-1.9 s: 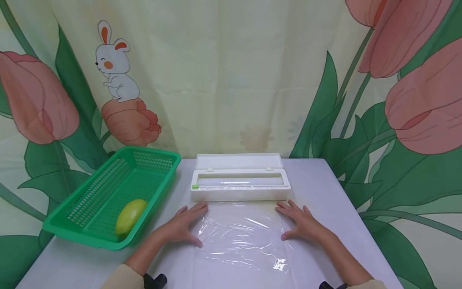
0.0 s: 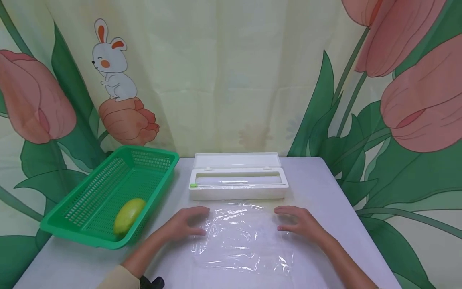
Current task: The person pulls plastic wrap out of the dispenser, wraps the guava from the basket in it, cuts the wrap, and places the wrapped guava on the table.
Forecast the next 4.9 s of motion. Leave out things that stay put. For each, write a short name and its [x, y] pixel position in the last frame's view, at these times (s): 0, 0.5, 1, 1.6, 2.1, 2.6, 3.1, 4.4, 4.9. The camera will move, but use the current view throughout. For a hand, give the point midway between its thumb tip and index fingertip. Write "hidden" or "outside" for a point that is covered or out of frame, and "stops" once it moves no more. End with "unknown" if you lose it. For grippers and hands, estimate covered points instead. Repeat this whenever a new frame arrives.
left hand: [209, 223] [208, 230] [205, 230] [205, 237] [200, 243] [211, 215] [212, 214] [201, 208] [199, 204]
right hand: [279, 221] [280, 229] [280, 224] [280, 236] [283, 242] [277, 214] [274, 211] [280, 210] [286, 204]

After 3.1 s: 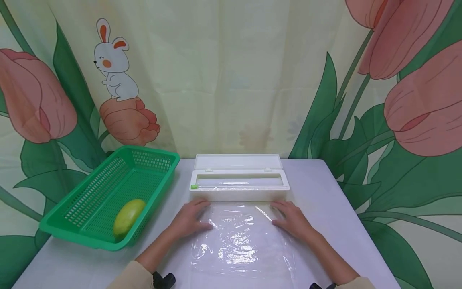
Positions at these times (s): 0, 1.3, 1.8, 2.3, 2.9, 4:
left hand: [212, 216] [202, 210] [199, 205] [197, 202] [194, 201] [173, 196]
right hand: [275, 213] [281, 213] [287, 207] [292, 193] [288, 186] [288, 184]

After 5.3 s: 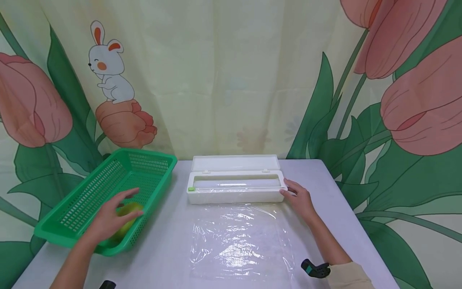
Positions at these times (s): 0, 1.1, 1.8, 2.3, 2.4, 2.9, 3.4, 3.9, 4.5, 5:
green guava: [126, 219] [126, 219] [125, 216] [123, 212] [123, 211] [128, 205] [134, 205] [149, 205] [176, 204] [194, 204]
left hand: [142, 201] [134, 211] [131, 207] [128, 203] [128, 202] [132, 196] [141, 196] [155, 196] [182, 198] [201, 198]

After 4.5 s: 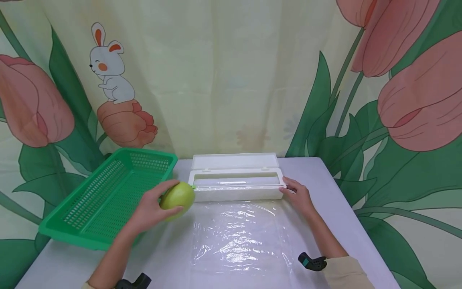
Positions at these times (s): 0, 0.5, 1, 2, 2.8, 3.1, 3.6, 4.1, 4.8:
green guava: [176, 201] [194, 201] [202, 203] [211, 208] [226, 210] [231, 210] [237, 207] stops
left hand: [182, 195] [201, 196] [209, 200] [219, 205] [234, 208] [239, 210] [244, 208] stops

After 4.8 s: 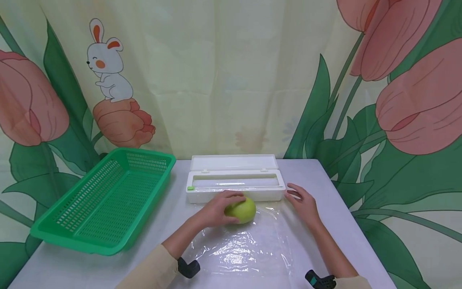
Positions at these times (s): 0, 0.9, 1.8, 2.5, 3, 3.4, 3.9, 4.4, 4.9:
clear plastic wrap sheet: [240, 238] [240, 238] [240, 238] [240, 238] [240, 238] [240, 238] [240, 238] [240, 237] [241, 226]
left hand: [245, 211] [243, 216] [225, 217] [210, 227] [206, 234] [201, 247] [197, 268] [195, 264] [197, 244]
right hand: [290, 189] [289, 196] [292, 207] [291, 218] [292, 229] [289, 247] [285, 266] [287, 269] [290, 249]

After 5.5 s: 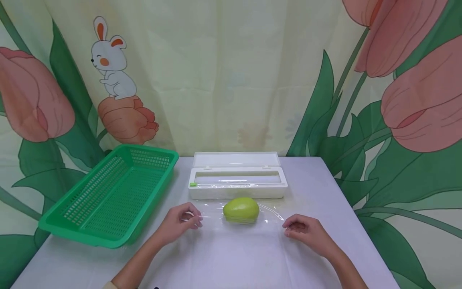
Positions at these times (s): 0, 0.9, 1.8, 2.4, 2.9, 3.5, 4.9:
clear plastic wrap sheet: [241, 214] [240, 204] [240, 201] [239, 206] [241, 211] [243, 210] [239, 206]
left hand: [201, 220] [200, 205] [201, 196] [204, 205] [207, 204] [217, 213] [232, 210]
right hand: [288, 231] [288, 206] [281, 195] [275, 205] [275, 204] [282, 202] [251, 209]

